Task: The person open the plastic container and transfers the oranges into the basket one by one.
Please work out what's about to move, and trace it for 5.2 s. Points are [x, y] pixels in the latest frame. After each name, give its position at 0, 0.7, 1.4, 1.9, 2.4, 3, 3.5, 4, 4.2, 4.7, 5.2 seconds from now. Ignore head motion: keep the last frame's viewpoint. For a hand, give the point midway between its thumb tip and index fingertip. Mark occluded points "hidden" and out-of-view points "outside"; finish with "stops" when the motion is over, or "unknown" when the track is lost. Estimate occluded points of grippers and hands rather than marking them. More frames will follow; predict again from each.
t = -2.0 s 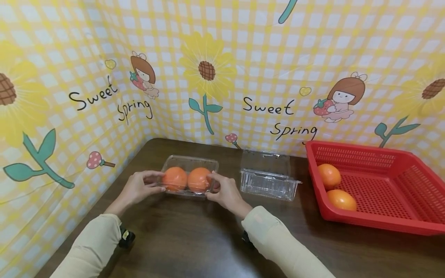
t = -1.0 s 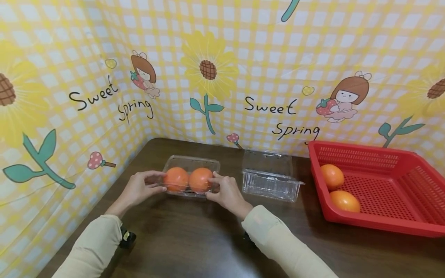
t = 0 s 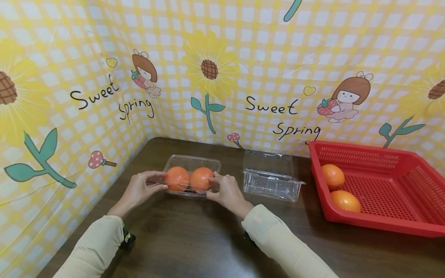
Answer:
left hand: [161, 180] [160, 181] [156, 183] [155, 187] stops

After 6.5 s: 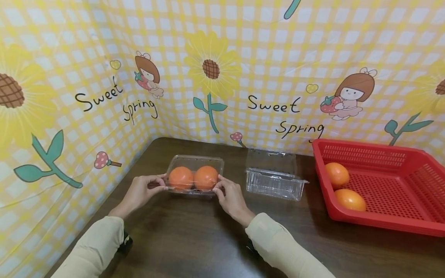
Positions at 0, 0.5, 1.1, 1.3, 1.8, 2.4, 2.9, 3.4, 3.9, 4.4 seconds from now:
clear plastic clamshell container: [195, 175] [195, 175] [194, 174] [194, 174] [193, 173] [192, 171] [193, 168] [194, 165] stops
left hand: [159, 187] [159, 186] [157, 180] [157, 177] [157, 167] [158, 152] [161, 140] [163, 131] [165, 126] [167, 127]
right hand: [207, 189] [207, 187] [207, 185] [207, 183] [208, 171] [210, 156] [211, 145] [212, 136] [214, 132] [215, 133]

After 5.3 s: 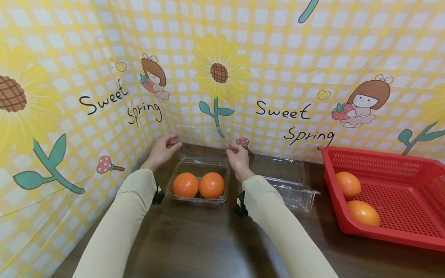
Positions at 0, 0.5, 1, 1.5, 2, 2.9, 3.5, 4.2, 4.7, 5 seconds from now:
left hand: [173, 140] [173, 145] [174, 150] [174, 153] [174, 154] [170, 163] [168, 172] [168, 176] stops
right hand: [221, 147] [223, 151] [222, 154] [220, 155] [215, 159] [213, 168] [212, 173] [212, 176] [209, 174] [204, 171]

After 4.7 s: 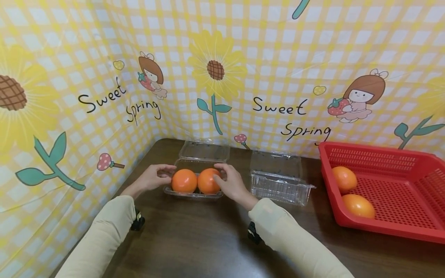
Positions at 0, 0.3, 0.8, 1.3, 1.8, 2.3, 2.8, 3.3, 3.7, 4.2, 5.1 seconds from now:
orange: [209, 181] [209, 181] [210, 181] [209, 181] [209, 181] [209, 182] [210, 182] [209, 181] [210, 179] [209, 177] [210, 171]

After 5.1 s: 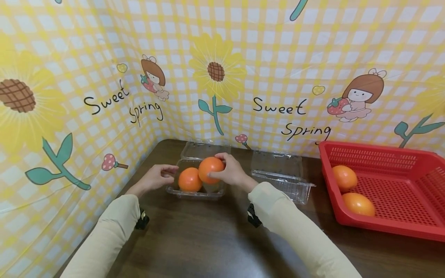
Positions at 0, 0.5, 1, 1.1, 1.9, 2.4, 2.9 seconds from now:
orange: [211, 171] [211, 170] [213, 167] [215, 165] [249, 148] [288, 141] [324, 140]
right hand: [205, 165] [204, 164] [207, 161] [209, 160] [244, 143] [282, 135] [320, 133]

